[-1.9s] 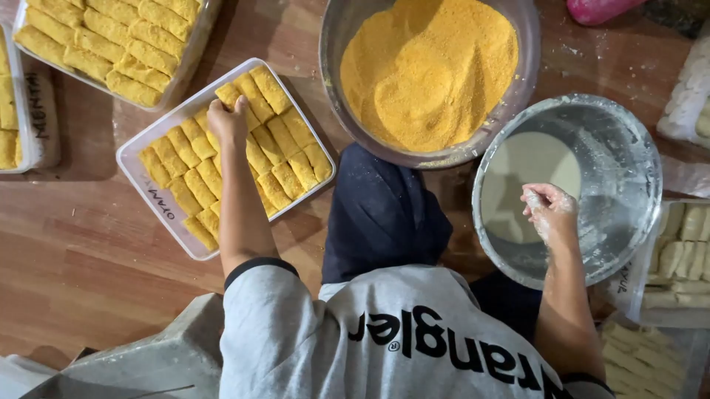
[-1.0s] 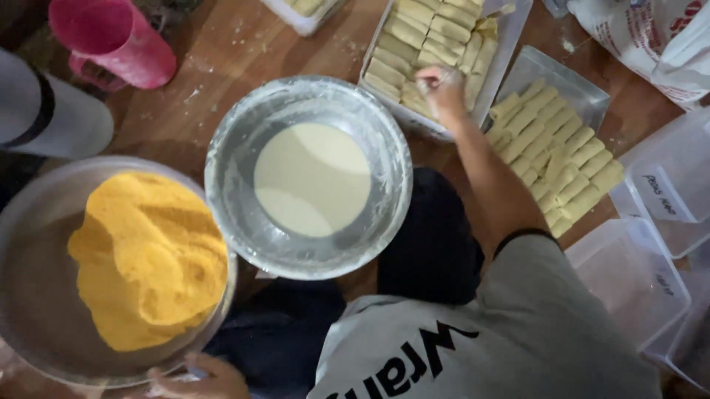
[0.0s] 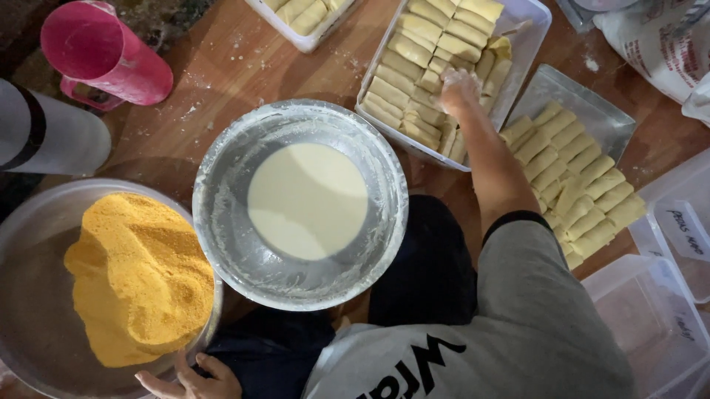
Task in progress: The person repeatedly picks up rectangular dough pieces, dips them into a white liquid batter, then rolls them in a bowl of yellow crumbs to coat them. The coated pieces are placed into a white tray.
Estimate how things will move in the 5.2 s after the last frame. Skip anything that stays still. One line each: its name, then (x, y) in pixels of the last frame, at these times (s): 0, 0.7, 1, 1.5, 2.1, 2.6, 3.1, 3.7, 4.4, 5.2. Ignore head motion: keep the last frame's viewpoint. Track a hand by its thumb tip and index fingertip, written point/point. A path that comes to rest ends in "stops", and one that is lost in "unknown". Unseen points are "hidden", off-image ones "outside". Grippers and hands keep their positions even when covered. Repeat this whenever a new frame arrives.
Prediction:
rectangular dough roll: (423, 113) (419, 117) (419, 116) (417, 114) (347, 150) (271, 208) (313, 261) (293, 268) (296, 264) (312, 242)
rectangular dough roll: (419, 125) (421, 131) (420, 130) (420, 130) (361, 169) (272, 226) (275, 220) stops
left hand: (192, 358)/(178, 349) (195, 354)/(186, 347) (195, 355)/(186, 345) (196, 357)/(186, 348) (189, 357)/(185, 350) (186, 368)/(171, 362) (187, 370)/(175, 365) (189, 377)/(180, 373) (193, 375)/(185, 370) (195, 372)/(187, 366)
right hand: (431, 99)/(443, 77) (420, 133)/(418, 120) (415, 136)/(420, 118) (418, 132)/(413, 106) (349, 175)/(342, 144) (274, 223)/(270, 207) (315, 258)/(317, 254) (278, 240)/(277, 260) (278, 260)/(282, 249) (321, 251)/(317, 239)

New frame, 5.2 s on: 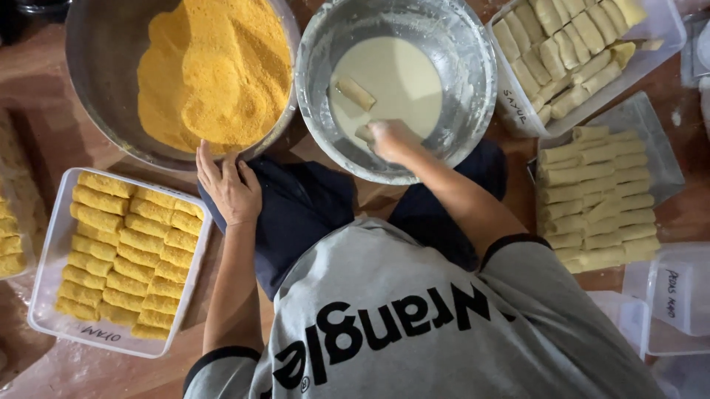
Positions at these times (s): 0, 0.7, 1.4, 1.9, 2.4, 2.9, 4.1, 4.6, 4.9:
rectangular dough roll: (366, 134) (364, 135) (370, 108) (380, 99) (222, 99) hidden (219, 86) (192, 75) (123, 108)
left hand: (238, 162)/(234, 153) (238, 163)/(233, 154) (239, 162)/(235, 155) (210, 132)/(205, 122) (143, 64)/(156, 66) (248, 92)/(230, 79) (221, 85)/(222, 92) (213, 79)/(194, 67) (145, 106)/(134, 104)
right hand: (370, 146)/(369, 136) (354, 102)/(355, 120) (380, 78)/(344, 94) (372, 97)/(372, 91) (234, 65)/(233, 69) (303, 49)/(302, 47) (339, 76)/(339, 75) (350, 88)/(349, 85) (348, 91)/(347, 89)

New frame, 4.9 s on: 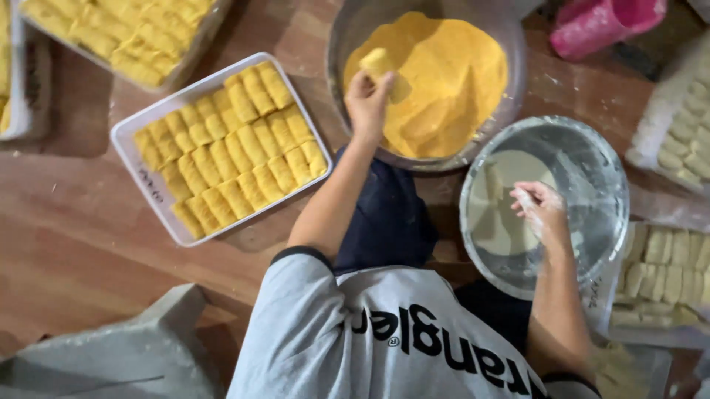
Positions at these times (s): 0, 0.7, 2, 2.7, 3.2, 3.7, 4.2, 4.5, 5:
rectangular dough roll: (379, 69) (224, 102) stops
rectangular dough roll: (494, 181) (494, 181) (491, 173) (514, 199) (495, 215) (518, 152) (401, 49) (390, 37) (392, 67)
left hand: (389, 78)/(381, 69) (226, 98)/(224, 109) (327, 104)/(317, 86) (382, 126)/(384, 102) (397, 125)/(396, 100) (401, 131)/(385, 130) (401, 99)/(401, 94) (390, 40)/(395, 24) (421, 63)/(403, 73)
right hand: (519, 192)/(516, 187) (498, 182)/(499, 176) (486, 179)/(495, 168) (541, 184)/(520, 186) (493, 210)/(499, 198) (537, 147)/(538, 142) (496, 111)/(496, 105) (533, 155)/(533, 150) (525, 188)/(525, 183)

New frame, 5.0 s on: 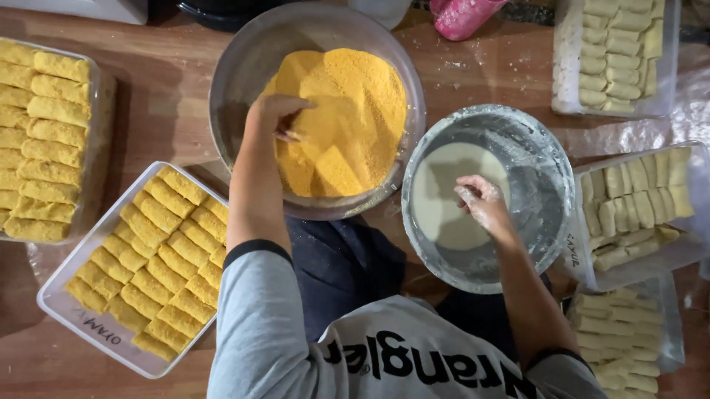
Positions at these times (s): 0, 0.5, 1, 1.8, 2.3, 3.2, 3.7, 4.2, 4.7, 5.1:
rectangular dough roll: (291, 119) (324, 127) (319, 147) (134, 225) hidden hidden hidden hidden hidden (139, 244)
rectangular dough roll: hidden hidden hidden hidden hidden (612, 214) (624, 216) (621, 210) (615, 213) (462, 209)
left hand: (314, 108)/(304, 119) (326, 144)/(326, 120) (321, 137)/(322, 146) (136, 220)/(134, 226) (126, 226)/(108, 220) (381, 226)/(374, 211) (375, 226)/(375, 211) (376, 224)/(377, 210) (366, 222)/(367, 207) (360, 224)/(357, 212)
right hand: (460, 190)/(459, 184) (454, 195)/(452, 189) (455, 201)/(454, 193) (442, 200)/(443, 192) (440, 215)/(440, 211) (595, 218)/(622, 216) (611, 222)/(634, 223) (614, 211)/(628, 221) (618, 207)/(618, 209) (455, 217)/(460, 208)

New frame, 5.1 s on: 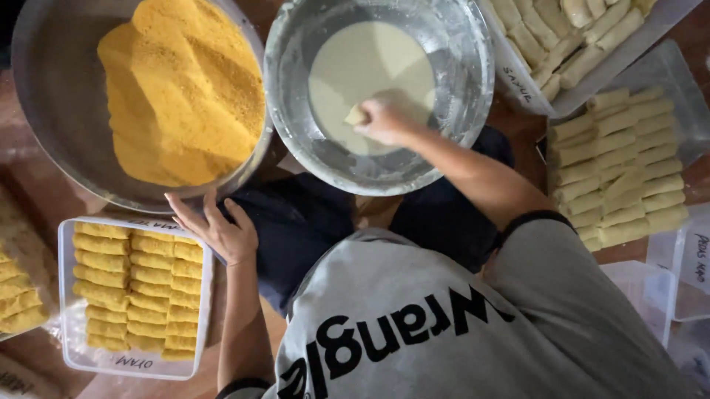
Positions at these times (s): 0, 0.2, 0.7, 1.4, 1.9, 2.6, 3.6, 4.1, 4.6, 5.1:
rectangular dough roll: (358, 115) (349, 133) (339, 152) (357, 118) (373, 135) (308, 106) (222, 119) (188, 124) (190, 128) (115, 229)
left hand: (225, 199)/(212, 190) (226, 203)/(210, 192) (222, 211)/(209, 202) (224, 218)/(210, 208) (225, 217)/(211, 207) (139, 117)/(146, 114) (237, 160)/(191, 120) (210, 131)/(190, 136) (203, 134)/(188, 119) (99, 239)/(101, 245)
right hand: (352, 129)/(360, 114) (343, 138)/(348, 137) (314, 132)/(318, 137) (338, 116)/(345, 114) (365, 91)/(359, 131) (318, 102)/(324, 91) (331, 99)/(334, 96) (362, 119)/(366, 120) (357, 131)/(359, 127) (381, 136)/(381, 120)

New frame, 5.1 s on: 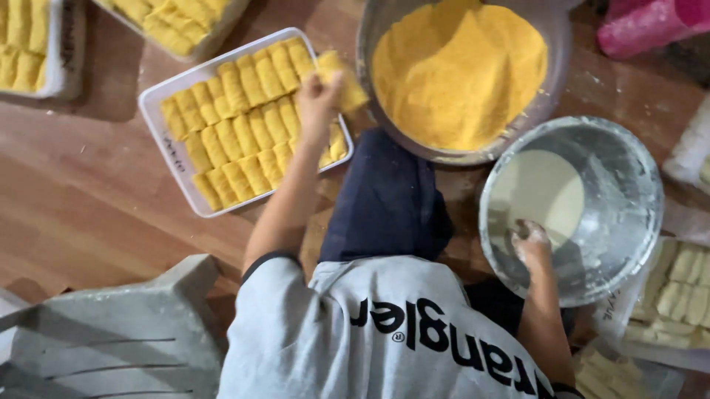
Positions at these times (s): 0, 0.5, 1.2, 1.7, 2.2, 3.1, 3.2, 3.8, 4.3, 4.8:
rectangular dough roll: (342, 81) (222, 96) hidden hidden hidden hidden hidden (271, 124) stops
rectangular dough roll: hidden hidden hidden (663, 267) (650, 262) (695, 292) (663, 267) (511, 207) (485, 230) (507, 239)
rectangular dough roll: hidden hidden hidden (648, 263) (650, 261) outside (689, 270) (538, 215) stops
left hand: (336, 76)/(326, 79) (213, 85)/(208, 86) unknown
right hand: (510, 232)/(517, 223) (513, 225)/(523, 213) (514, 233)/(512, 230) (654, 273)/(661, 269) (629, 259)/(634, 254) (685, 279)/(695, 278) (650, 258)/(661, 258) (509, 198)/(510, 194) (487, 236)/(486, 235) (508, 223)/(500, 220)

